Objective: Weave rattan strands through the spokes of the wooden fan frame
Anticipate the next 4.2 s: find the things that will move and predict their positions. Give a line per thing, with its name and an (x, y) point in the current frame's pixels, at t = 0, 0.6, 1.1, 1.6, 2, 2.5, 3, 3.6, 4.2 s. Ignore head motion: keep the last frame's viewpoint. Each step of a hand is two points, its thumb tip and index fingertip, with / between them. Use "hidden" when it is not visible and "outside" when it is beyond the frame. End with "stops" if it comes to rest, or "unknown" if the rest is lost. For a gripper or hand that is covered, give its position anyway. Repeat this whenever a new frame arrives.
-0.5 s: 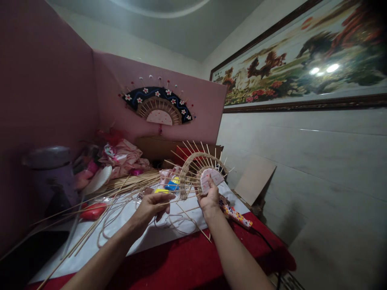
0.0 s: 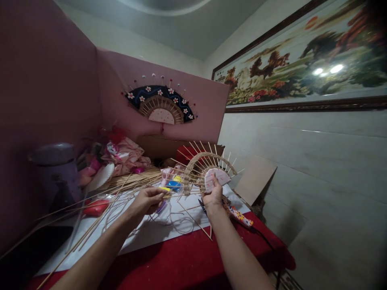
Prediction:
wooden fan frame with pink center: (206, 170) (203, 168) (203, 168) (200, 170) (198, 170) (194, 170) (194, 173) (198, 172) (201, 172)
left hand: (167, 194)/(169, 195) (175, 203)/(179, 203) (175, 205)/(180, 204) (176, 201)/(177, 198) (174, 196)/(171, 202) (176, 196)/(172, 202) (166, 194)/(163, 196) (166, 191)/(168, 192) (168, 194)/(169, 192)
right hand: (212, 175)/(213, 173) (209, 173)/(209, 171) (209, 173)/(208, 172) (208, 174)/(207, 173) (205, 174)/(203, 172) (202, 175)/(199, 173) (201, 176)/(199, 174) (204, 175)/(204, 173) (205, 176)/(207, 172)

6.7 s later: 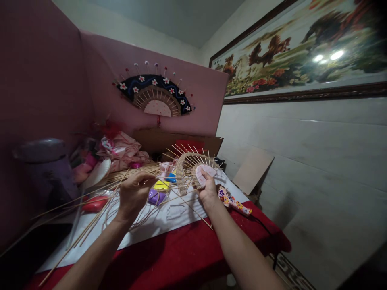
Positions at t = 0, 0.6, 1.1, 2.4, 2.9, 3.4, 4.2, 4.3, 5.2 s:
wooden fan frame with pink center: (195, 169) (190, 168) (190, 169) (195, 167) (196, 166) (196, 164) (195, 159) stops
long thin rattan weaving strand: (110, 211) (116, 210) (116, 210) (124, 210) (124, 211) (124, 210) (115, 208) (114, 208) (111, 210)
left hand: (156, 179)/(155, 179) (166, 184)/(162, 185) (172, 193)/(172, 190) (182, 196)/(183, 188) (179, 193)/(177, 196) (179, 192)/(175, 193) (161, 179)/(158, 183) (161, 179)/(158, 184) (157, 179)/(156, 185)
right hand: (200, 170)/(200, 168) (196, 171)/(195, 170) (196, 171)/(195, 168) (201, 170)/(200, 166) (203, 167)/(203, 165) (205, 166)/(203, 164) (194, 169)/(191, 171) (194, 169)/(191, 171) (196, 169)/(194, 168)

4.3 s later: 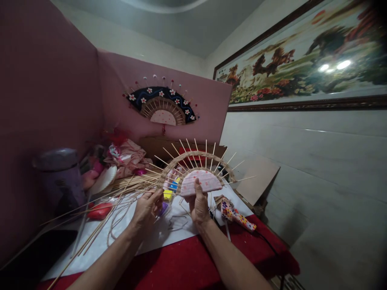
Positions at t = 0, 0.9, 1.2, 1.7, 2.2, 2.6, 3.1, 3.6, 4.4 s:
wooden fan frame with pink center: (198, 169) (197, 169) (197, 169) (199, 168) (199, 169) (197, 173) (193, 175) (194, 174) (195, 171)
long thin rattan weaving strand: (120, 217) (116, 220) (117, 221) (116, 219) (116, 219) (132, 224) (136, 226) (122, 218) (121, 216)
left hand: (165, 190)/(162, 194) (162, 190)/(160, 196) (160, 189)/(160, 189) (160, 191)/(161, 191) (158, 191)/(156, 192) (161, 192)/(162, 192) (168, 195)/(168, 195) (165, 190)/(163, 196) (168, 194)/(170, 194)
right hand: (197, 180)/(194, 182) (200, 181)/(197, 178) (202, 179)/(198, 176) (203, 179)/(200, 177) (202, 179)/(202, 177) (205, 179)/(205, 178) (203, 179)/(202, 183) unknown

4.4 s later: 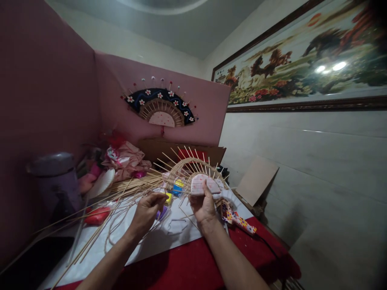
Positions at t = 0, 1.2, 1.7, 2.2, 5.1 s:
wooden fan frame with pink center: (195, 174) (195, 171) (195, 172) (195, 172) (177, 234)
left hand: (167, 198)/(169, 198) (158, 189)/(156, 202) (155, 190)/(156, 193) (155, 192)/(155, 191) (172, 203)/(172, 199)
right hand: (203, 181)/(199, 180) (197, 184)/(194, 181) (196, 185)/(194, 181) (194, 185)/(192, 183) unknown

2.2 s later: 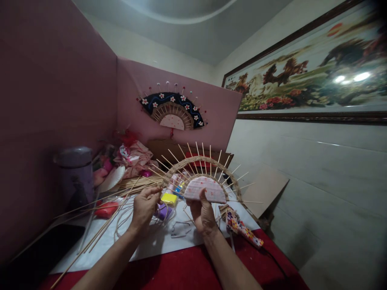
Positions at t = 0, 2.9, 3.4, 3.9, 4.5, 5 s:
wooden fan frame with pink center: (203, 176) (183, 235) (179, 239) (174, 239) (172, 244) (170, 244)
long thin rattan weaving strand: (124, 218) hidden hidden hidden (204, 187) (203, 186)
left hand: (163, 191)/(163, 190) (180, 204)/(180, 199) (185, 195)/(186, 189) (178, 197)/(182, 186) (175, 199)/(180, 187) (178, 192)/(177, 190)

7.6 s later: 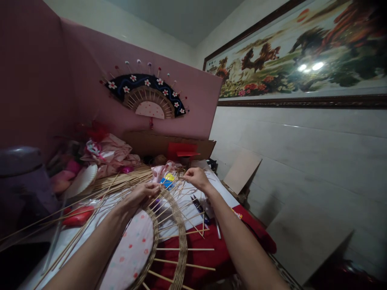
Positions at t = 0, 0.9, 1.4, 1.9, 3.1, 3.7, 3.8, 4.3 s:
long thin rattan weaving strand: (178, 180) (168, 181) (161, 179) (169, 179) (178, 179) (179, 181) (179, 181) (183, 181)
right hand: (183, 176)/(185, 178) (168, 182)/(170, 181) (161, 179)/(164, 183) (170, 181)/(171, 183) (179, 175)/(182, 179) (185, 181)/(182, 181) (186, 181)/(182, 181) (186, 184)/(183, 185)

